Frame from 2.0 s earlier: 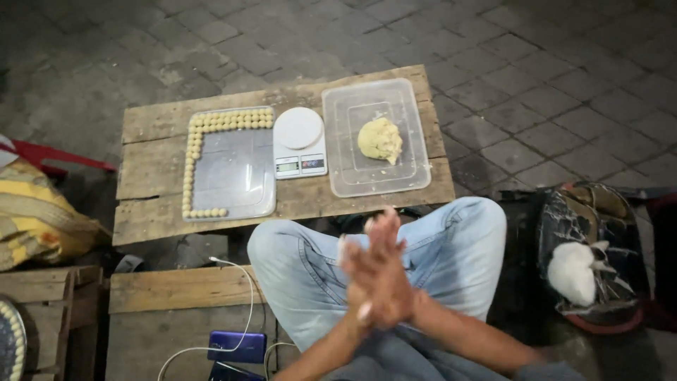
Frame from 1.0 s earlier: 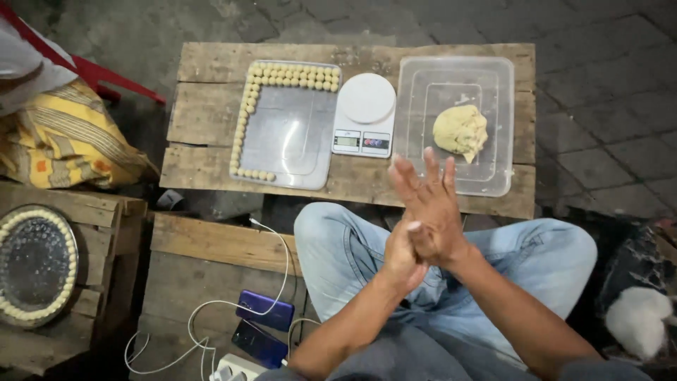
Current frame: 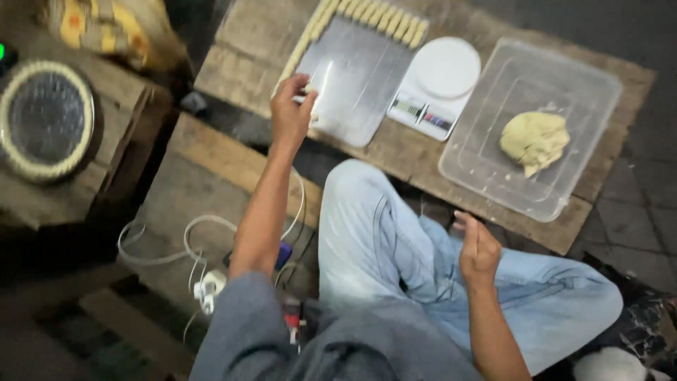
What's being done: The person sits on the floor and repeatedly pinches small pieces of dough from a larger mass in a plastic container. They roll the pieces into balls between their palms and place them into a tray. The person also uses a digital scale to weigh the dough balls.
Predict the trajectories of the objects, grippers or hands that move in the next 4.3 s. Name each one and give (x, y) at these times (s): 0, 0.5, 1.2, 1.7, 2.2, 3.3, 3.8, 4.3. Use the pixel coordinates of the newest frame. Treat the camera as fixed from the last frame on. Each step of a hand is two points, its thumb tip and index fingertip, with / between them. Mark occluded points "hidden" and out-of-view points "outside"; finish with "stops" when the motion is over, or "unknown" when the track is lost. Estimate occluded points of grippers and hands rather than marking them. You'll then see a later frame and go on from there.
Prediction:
small yellow dough ball: hidden hidden hidden hidden hidden hidden (540, 178) (525, 196)
left hand: (316, 98)/(307, 83) (318, 131)/(321, 105) (326, 131)/(327, 104) (322, 130)/(325, 105) (323, 130)/(325, 105) (493, 212)/(496, 182) (493, 197)/(499, 182) (506, 205)/(505, 184)
right hand: (473, 224)/(458, 218) (467, 222)/(452, 222) (457, 225)/(446, 226) (460, 216)/(446, 219) (454, 216)/(444, 219) (522, 176)/(551, 175) (535, 176)/(538, 180) (530, 198)/(530, 194)

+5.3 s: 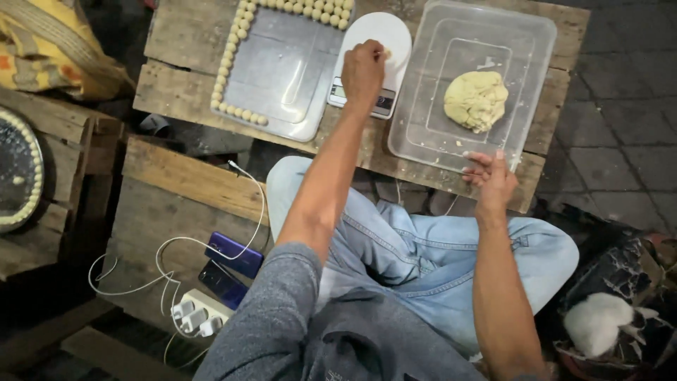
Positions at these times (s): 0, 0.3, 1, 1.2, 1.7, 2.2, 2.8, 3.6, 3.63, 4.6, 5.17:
small yellow dough ball: (385, 54) (381, 54) (375, 51) (395, 81) (452, 167) (466, 170) (468, 162) (465, 164) (463, 164) hidden hidden
left hand: (382, 55)/(382, 52) (381, 51)/(371, 41) (406, 105)/(407, 97) (376, 59)/(379, 47) (452, 169)/(455, 155) (465, 164)/(465, 157) (468, 158)/(471, 157) (466, 157)/(465, 160) (467, 156)/(464, 161) (457, 121)/(476, 114) (415, 100)/(468, 87)
right hand: (501, 152)/(473, 156) (496, 153)/(470, 156) (462, 162)/(459, 163) (462, 165)/(461, 164) (457, 170)/(465, 160) (476, 177)/(477, 173) (469, 167)/(480, 162) (469, 170)/(479, 160) (469, 168)/(480, 159) (462, 110)/(474, 73) (393, 148)/(417, 92)

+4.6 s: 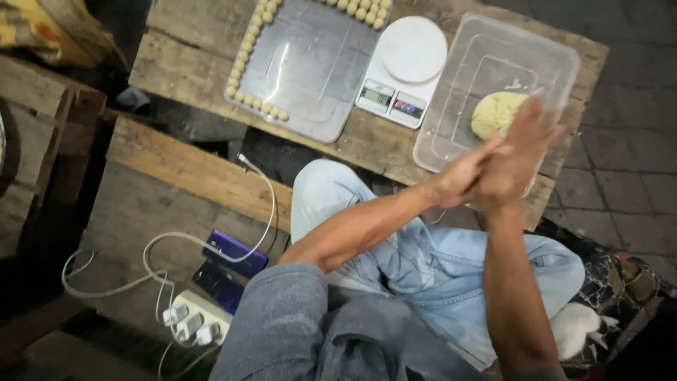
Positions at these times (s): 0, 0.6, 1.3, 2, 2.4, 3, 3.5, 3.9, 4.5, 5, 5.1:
small yellow dough ball: hidden hidden hidden hidden (447, 131) (289, 116) stops
left hand: (502, 142)/(514, 136) (474, 119)/(525, 111) (478, 87)/(501, 92) (491, 133)/(504, 137) (454, 134)/(460, 121) (287, 121)/(293, 92) (287, 125)/(291, 105) (291, 122)/(289, 110) (457, 191)/(464, 157) (457, 185)/(467, 162) (456, 181)/(468, 162)
right hand: (512, 133)/(532, 98) (450, 165)/(479, 111) (464, 126)/(516, 118) (488, 129)/(514, 76) (517, 191)/(535, 165) (507, 197)/(494, 187) (509, 195)/(495, 188) (508, 195)/(497, 189) (505, 150)/(531, 148) (503, 137)/(520, 135) (505, 140)/(517, 136)

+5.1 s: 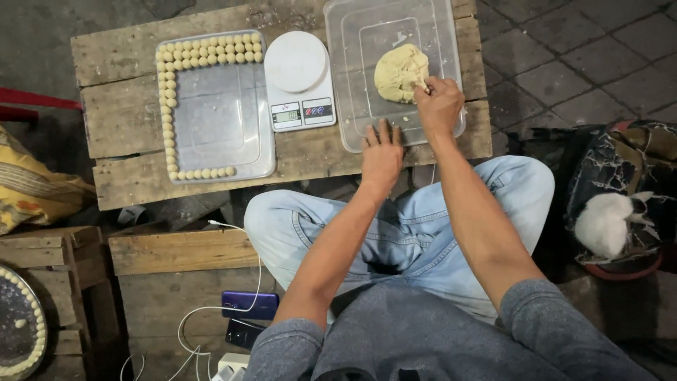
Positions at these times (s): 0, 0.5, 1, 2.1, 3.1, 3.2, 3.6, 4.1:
small yellow dough ball: (421, 86) (427, 94) (427, 109) (407, 125) (433, 118) (430, 121) (416, 133) (401, 148)
left hand: (395, 149)/(396, 128) (397, 146)/(396, 127) (397, 144)/(395, 126) (401, 129)/(401, 124) (402, 98)/(403, 79) (410, 117)/(406, 101) (419, 140)/(414, 129) (398, 152)/(399, 141)
right hand: (418, 91)/(426, 82) (425, 96)/(429, 83) (425, 108)/(428, 103) (406, 127)/(416, 122) (432, 121)/(437, 113) (431, 122)/(436, 115) (417, 135)/(419, 127) (403, 152)/(407, 141)

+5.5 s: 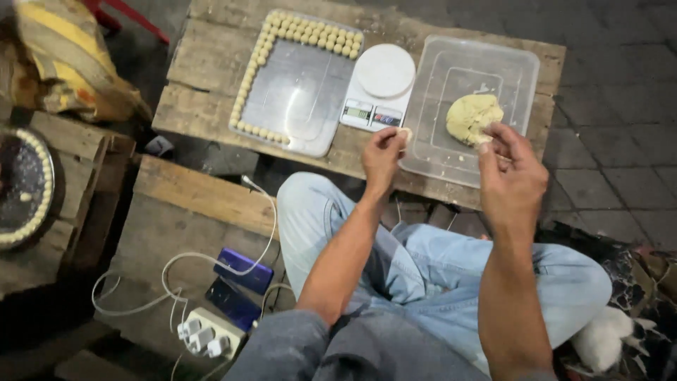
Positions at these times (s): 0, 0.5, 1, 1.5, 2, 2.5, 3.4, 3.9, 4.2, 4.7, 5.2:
small yellow dough ball: (404, 133) (386, 71) (391, 78) (391, 78) (430, 104) (476, 135) (472, 132) (468, 133) (463, 130) (469, 125) (468, 137)
left hand: (404, 133)/(399, 130) (388, 71)/(389, 71) (383, 80)/(368, 68) (375, 82)/(377, 69) (444, 117)/(444, 115) (471, 122)/(472, 128) (468, 123)/(470, 118) (470, 120)/(470, 127) (465, 120)/(464, 125) (475, 119)/(471, 112) (466, 124)/(467, 125)
right hand: (486, 144)/(493, 127) (561, 165)/(582, 89) (450, 203)/(471, 153) (582, 137)/(633, 63) (472, 136)/(475, 123) (481, 138)/(484, 129) (475, 133)/(479, 127) (470, 133)/(478, 123) (466, 128)/(474, 117) (471, 129)/(478, 122) (473, 140)/(479, 132)

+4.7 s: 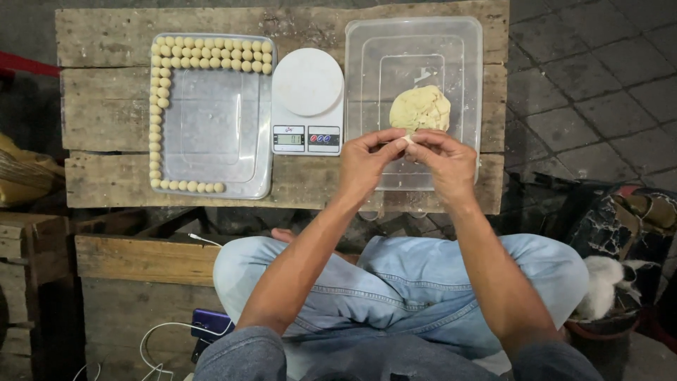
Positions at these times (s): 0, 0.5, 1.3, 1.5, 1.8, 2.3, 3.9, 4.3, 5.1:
small yellow dough ball: (408, 139) (412, 148) (407, 137) (412, 142) (404, 150) (403, 144) hidden hidden (223, 182)
left hand: (409, 141)/(405, 130) (403, 144)/(405, 141) (407, 143)/(402, 131) (404, 140)/(405, 138) (409, 133)/(415, 139) (403, 137)/(415, 132) (412, 149)/(431, 147) (415, 164)/(422, 157) (216, 195)/(216, 165)
right hand: (410, 147)/(417, 136) (417, 154)/(422, 142) (409, 145)/(414, 134) (415, 147)/(418, 139) (393, 156)/(408, 140) (405, 148)/(409, 131) (411, 175)/(412, 124) (411, 154)/(430, 103) (445, 148)/(453, 128)

